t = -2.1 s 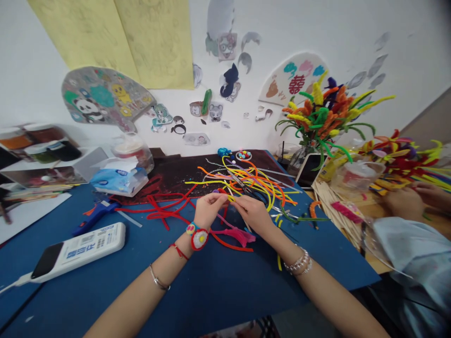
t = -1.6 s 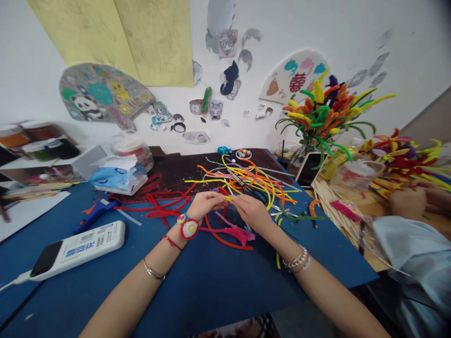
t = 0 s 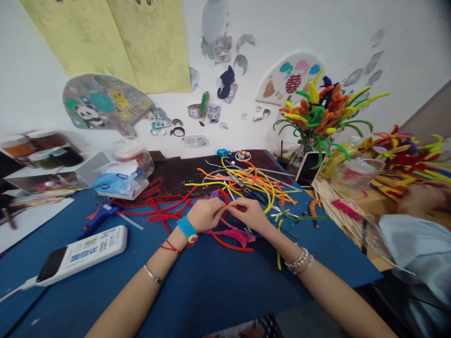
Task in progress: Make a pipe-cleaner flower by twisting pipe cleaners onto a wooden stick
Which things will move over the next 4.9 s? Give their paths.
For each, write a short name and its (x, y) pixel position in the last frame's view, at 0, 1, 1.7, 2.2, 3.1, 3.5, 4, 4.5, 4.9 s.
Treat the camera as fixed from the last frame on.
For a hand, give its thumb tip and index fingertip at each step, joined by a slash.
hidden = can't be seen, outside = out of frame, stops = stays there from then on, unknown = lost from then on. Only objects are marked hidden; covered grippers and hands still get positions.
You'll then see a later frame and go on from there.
right hand: (231, 208)/(227, 210) (234, 205)/(231, 206) (234, 204)/(233, 208) (233, 206)/(233, 210) (233, 211)/(231, 214) (235, 202)/(232, 201) (236, 200)/(233, 201) (234, 204)/(229, 199) (233, 206)/(227, 201)

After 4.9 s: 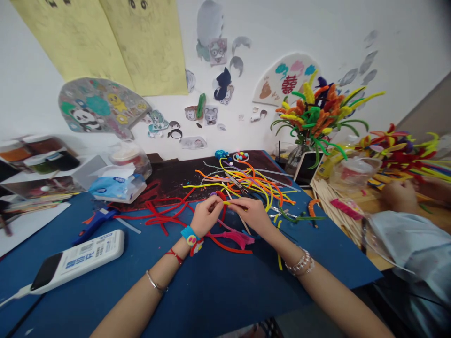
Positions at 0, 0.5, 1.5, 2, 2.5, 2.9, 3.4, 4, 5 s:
left hand: (223, 204)/(223, 209) (228, 205)/(227, 208) (228, 207)/(227, 210) (231, 207)/(231, 206) (225, 213)/(227, 211) (223, 213)/(223, 215) (220, 213)/(220, 212) (224, 203)/(224, 211) (224, 209)/(227, 207)
right hand: (231, 208)/(225, 203) (232, 206)/(228, 204) (236, 205)/(231, 203) (232, 210)/(230, 214) (232, 209)/(232, 216) (230, 214)/(230, 217) (229, 214)/(229, 216) (232, 209)/(230, 210) (232, 210)/(230, 212)

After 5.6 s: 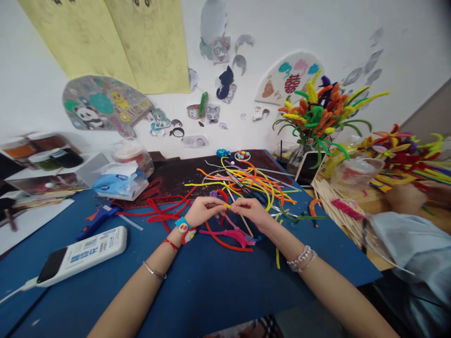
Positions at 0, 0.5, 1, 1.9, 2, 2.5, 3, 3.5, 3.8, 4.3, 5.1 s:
right hand: (233, 209)/(231, 211) (232, 209)/(231, 211) (236, 206)/(233, 209) (247, 206)/(243, 206) (248, 209)/(242, 208) (247, 211)/(244, 212) (245, 199)/(243, 199) (233, 205)/(232, 202) (233, 204)/(233, 203) (234, 204)/(233, 202) (245, 207)/(246, 210)

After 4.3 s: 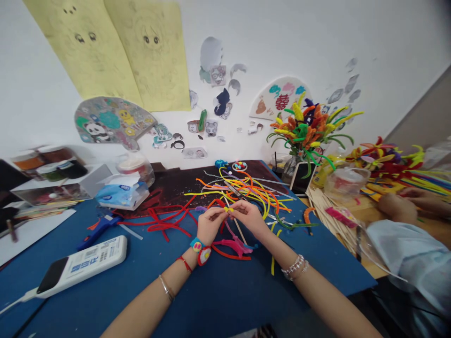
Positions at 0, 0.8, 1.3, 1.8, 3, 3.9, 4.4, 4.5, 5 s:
small twisted yellow pipe-cleaner piece: (228, 210) (226, 208) (228, 207) (226, 209) (229, 211) (238, 224) stops
left hand: (228, 214)/(227, 212) (227, 212)/(224, 210) (227, 213)/(225, 211) (226, 213)/(224, 212) (232, 217)/(233, 213) (237, 214)/(238, 210) (236, 211)/(238, 210) (236, 211)/(238, 210) (238, 213)/(242, 214)
right hand: (231, 212)/(231, 210) (242, 215)/(243, 218) (232, 214)/(230, 205) (231, 213)/(230, 212) (233, 214)/(234, 213) (252, 211)/(247, 210) (248, 217)/(246, 213) stops

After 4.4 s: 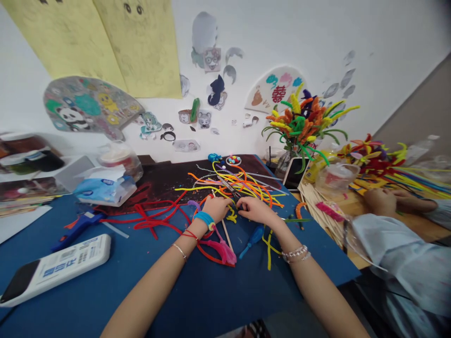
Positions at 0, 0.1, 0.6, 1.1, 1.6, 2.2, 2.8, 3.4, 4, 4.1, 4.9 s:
short yellow pipe cleaner: (269, 249) (269, 249) (269, 249) (269, 249) (269, 249) (268, 233) (240, 203) (238, 204) (235, 208) stops
left hand: (229, 207)/(231, 206) (229, 207)/(231, 206) (231, 209)/(235, 210) (226, 212)/(231, 218) (242, 220)/(250, 214) (267, 239)/(262, 242) (237, 204)/(239, 206) (240, 204)/(240, 206) (241, 205)/(240, 205) (241, 205)/(240, 205) (239, 202)/(242, 202)
right hand: (241, 213)/(239, 209) (241, 212)/(239, 209) (242, 212)/(240, 211) (246, 210)/(242, 212) (262, 214)/(258, 214) (256, 204)/(254, 205) (251, 203)/(245, 200) (243, 203)/(241, 203) stops

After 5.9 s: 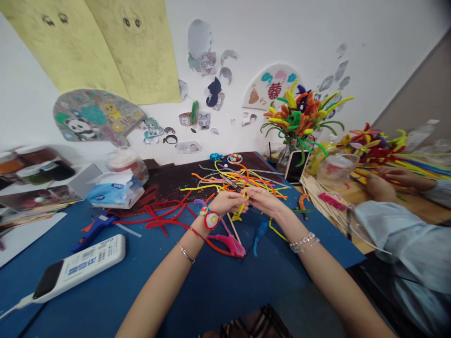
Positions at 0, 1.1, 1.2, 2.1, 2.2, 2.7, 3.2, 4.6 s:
short yellow pipe cleaner: (244, 197) (244, 193) (244, 194) (233, 191) (233, 190) (228, 188) (219, 175) (209, 171)
black-handled scissors: hidden hidden hidden (245, 191) (245, 191) (237, 185) (256, 179) (231, 200)
left hand: (249, 201)/(249, 203) (248, 196)/(246, 201) (248, 196)/(246, 201) (235, 195)/(234, 197) (234, 195)/(234, 197) (231, 193)/(230, 195) (220, 180)/(221, 182) (212, 172)/(208, 173)
right hand: (248, 194)/(243, 194) (246, 191)/(246, 197) (246, 191)/(246, 198) (249, 200)/(253, 195) (250, 200)/(255, 199) (250, 195)/(247, 196) (253, 190)/(250, 194) (243, 207)/(240, 230)

